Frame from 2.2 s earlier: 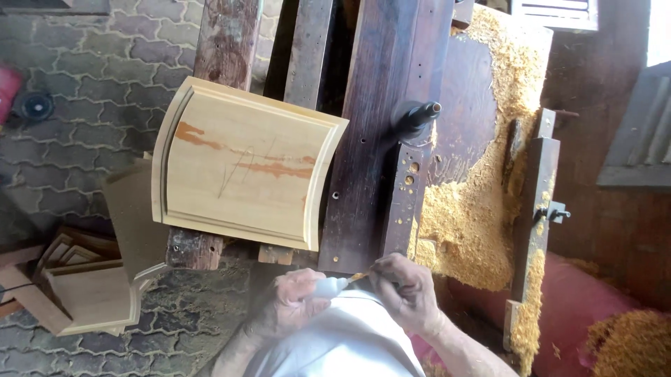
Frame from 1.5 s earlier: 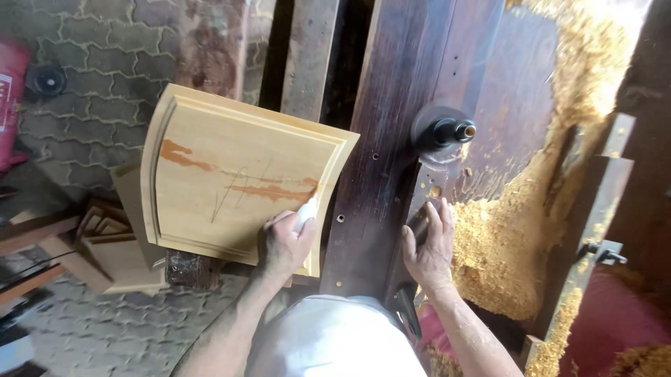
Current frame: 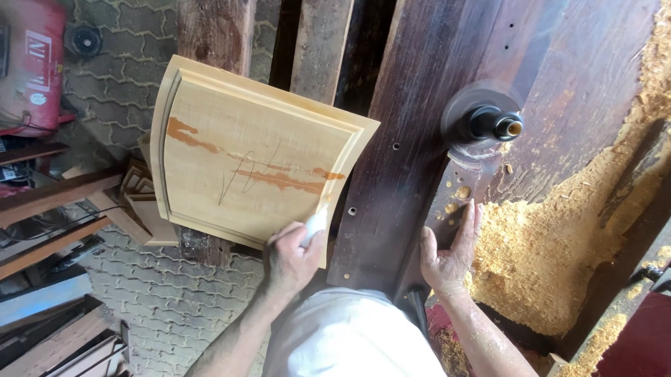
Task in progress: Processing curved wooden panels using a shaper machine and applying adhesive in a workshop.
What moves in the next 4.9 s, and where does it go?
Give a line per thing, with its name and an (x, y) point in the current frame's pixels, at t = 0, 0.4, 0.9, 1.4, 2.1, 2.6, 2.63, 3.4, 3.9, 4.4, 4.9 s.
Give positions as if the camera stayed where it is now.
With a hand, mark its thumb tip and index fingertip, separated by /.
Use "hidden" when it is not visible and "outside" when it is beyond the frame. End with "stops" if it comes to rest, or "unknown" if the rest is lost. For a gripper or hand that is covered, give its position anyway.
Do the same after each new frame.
small white glue bottle with orange nozzle: (315, 225) (316, 223) (309, 223) (310, 246) (279, 216) (294, 218) (294, 219) (290, 228) (284, 235) (290, 229) (300, 215)
left hand: (316, 231)/(306, 250) (320, 233)/(309, 243) (312, 233)/(305, 247) (315, 255)/(302, 265) (281, 225)/(284, 225) (293, 226)/(296, 224) (294, 227)/(297, 224) (295, 236)/(294, 248) (290, 241)/(285, 256) (296, 238)/(292, 250) (304, 231)/(303, 232)
right hand: (428, 232)/(473, 206) (431, 230)/(476, 206) (432, 226)/(477, 201) (433, 224)/(478, 198) (516, 218)/(537, 206) (529, 221)/(534, 222) (529, 221)/(533, 221) (445, 213)/(438, 207) (341, 211)/(336, 195) (337, 251)/(361, 204) (328, 257)/(331, 202)

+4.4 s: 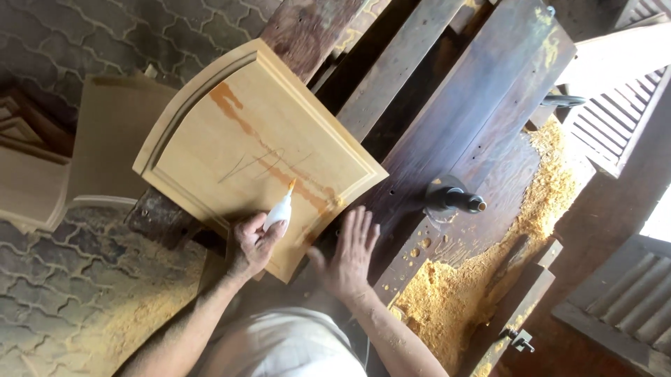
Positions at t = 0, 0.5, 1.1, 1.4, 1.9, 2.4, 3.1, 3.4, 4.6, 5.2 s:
small white glue bottle with orange nozzle: (278, 214) (280, 207) (287, 203) (294, 206) (291, 204) (281, 194) (294, 190) (291, 191) (280, 188) (288, 206)
left hand: (283, 223)/(270, 235) (278, 223)/(274, 224) (283, 216)/(281, 217) (296, 217)/(292, 220) (296, 213)/(285, 220) (282, 204)/(278, 209) (297, 202)/(291, 209) (295, 201)/(288, 204) (282, 201)/(276, 206) (288, 216)/(278, 226)
right hand: (310, 250)/(354, 211) (305, 251)/(331, 201) (448, 269)/(458, 268) (452, 274)/(451, 273) (337, 205)/(341, 195) (326, 224)/(355, 188) (453, 265)/(453, 265) (328, 215)/(330, 208) (301, 196)/(344, 160) (319, 254)/(322, 247)

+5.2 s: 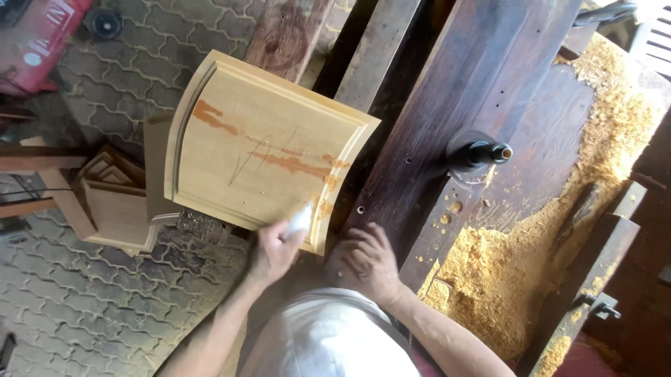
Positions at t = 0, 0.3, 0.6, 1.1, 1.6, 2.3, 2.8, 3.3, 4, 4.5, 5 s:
curved light wooden panel: (264, 153) (264, 153) (264, 153) (264, 153) (264, 153) (264, 153) (264, 153) (264, 153) (281, 174) (281, 178) (315, 211)
small white glue bottle with orange nozzle: (299, 221) (314, 224) (312, 218) (327, 193) (320, 185) (323, 180) (369, 311) (472, 340) (477, 317) stops
left hand: (301, 230)/(294, 242) (314, 232)/(301, 242) (311, 226)/(298, 240) (329, 200)/(316, 214) (322, 191)/(310, 205) (325, 187)/(321, 193) (354, 312)/(349, 294) (310, 265)/(314, 239) (332, 156)/(314, 136) (330, 161)/(317, 139) (373, 181)/(360, 162)
right hand: (336, 262)/(339, 255) (368, 252)/(374, 239) (380, 252)/(385, 241) (381, 249)/(386, 246) (380, 245)/(384, 238) (376, 248)/(378, 240) (356, 321)/(359, 301) (462, 329)/(471, 333) (408, 356)/(397, 359) (299, 266)/(290, 269) (347, 287)/(332, 290)

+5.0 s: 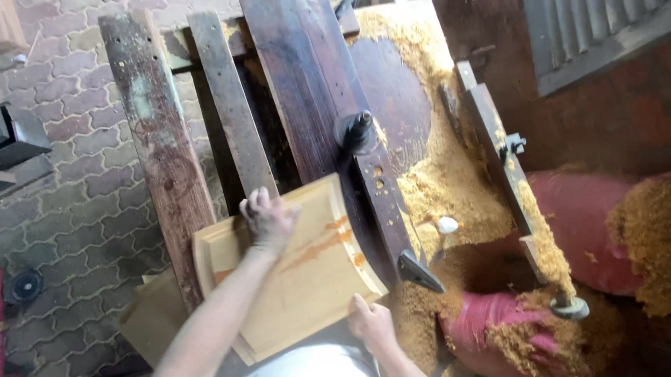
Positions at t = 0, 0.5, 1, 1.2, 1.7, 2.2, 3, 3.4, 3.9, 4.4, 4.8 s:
curved light wooden panel: (287, 267) (291, 257) (288, 243) (285, 238) (282, 227) (277, 209) (275, 167) (273, 149) (273, 132) (268, 122) (250, 117)
left hand: (299, 209)/(280, 205) (321, 196)/(300, 192) (316, 189)/(299, 185) (315, 185)/(298, 179) (313, 172)/(299, 167) (317, 148)/(306, 151) (323, 108)/(311, 113) (324, 96)/(312, 96) (327, 84)/(313, 83) (318, 72)/(303, 71) (293, 62)/(277, 59)
right hand: (358, 296)/(354, 310) (320, 288)/(323, 263) (317, 272)/(317, 248) (313, 268)/(316, 245) (309, 256)/(312, 232) (302, 239)/(303, 214) (300, 192)/(302, 171) (300, 176)/(301, 157) (301, 163)/(302, 141) (300, 154)/(300, 131) (279, 151)/(281, 127)

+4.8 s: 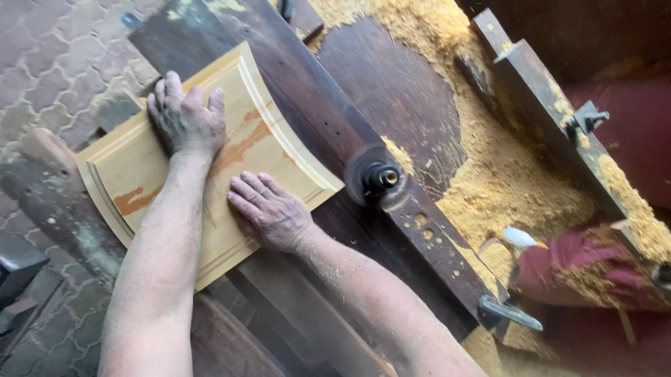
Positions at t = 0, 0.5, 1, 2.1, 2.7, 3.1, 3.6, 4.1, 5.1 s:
curved light wooden panel: (204, 165) (181, 315) outside (362, 356) (340, 337) (330, 329) (327, 327) (318, 318) (310, 321)
left hand: (218, 96)/(198, 98) (155, 246)/(139, 248) outside (351, 284)/(342, 284) (337, 264)/(327, 262) (328, 257)/(318, 256) (319, 257)/(306, 257) (323, 374)/(277, 365) outside/(280, 357)
right hand: (243, 222)/(232, 194) (219, 355)/(201, 334) outside outside outside/(379, 371) outside/(372, 362) outside/(366, 356) outside/(359, 357) outside/(343, 358)

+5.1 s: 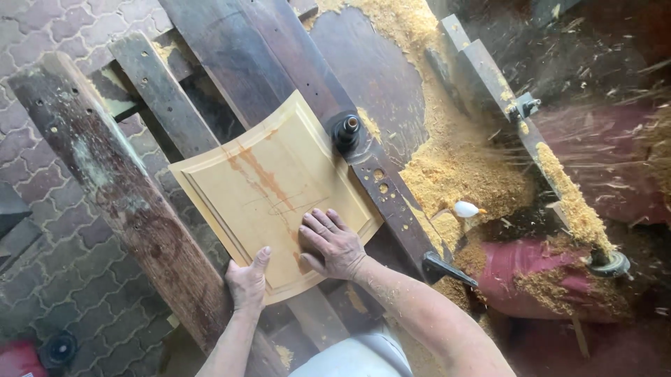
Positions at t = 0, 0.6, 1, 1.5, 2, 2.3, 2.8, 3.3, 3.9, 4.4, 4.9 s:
curved light wooden panel: (279, 201) (264, 182) (261, 176) (255, 168) (254, 164) (251, 157) (249, 153) (247, 154) (245, 147) (251, 200) (357, 367)
left hand: (268, 249)/(250, 242) (253, 234)/(240, 233) (248, 226)/(234, 225) (243, 221)/(228, 217) (241, 215)/(228, 210) (238, 210)/(227, 207) (236, 206)/(226, 209) (235, 203)/(226, 208) (228, 193)/(220, 190) (244, 250)/(241, 240) outside/(398, 370)
right hand: (307, 255)/(304, 227) (291, 240)/(291, 209) (287, 233)/(286, 203) (284, 227)/(282, 195) (283, 221)/(281, 189) (281, 218)/(280, 185) (280, 214)/(278, 181) (275, 209)/(275, 177) (269, 200)/(270, 167) (282, 244)/(278, 213) outside

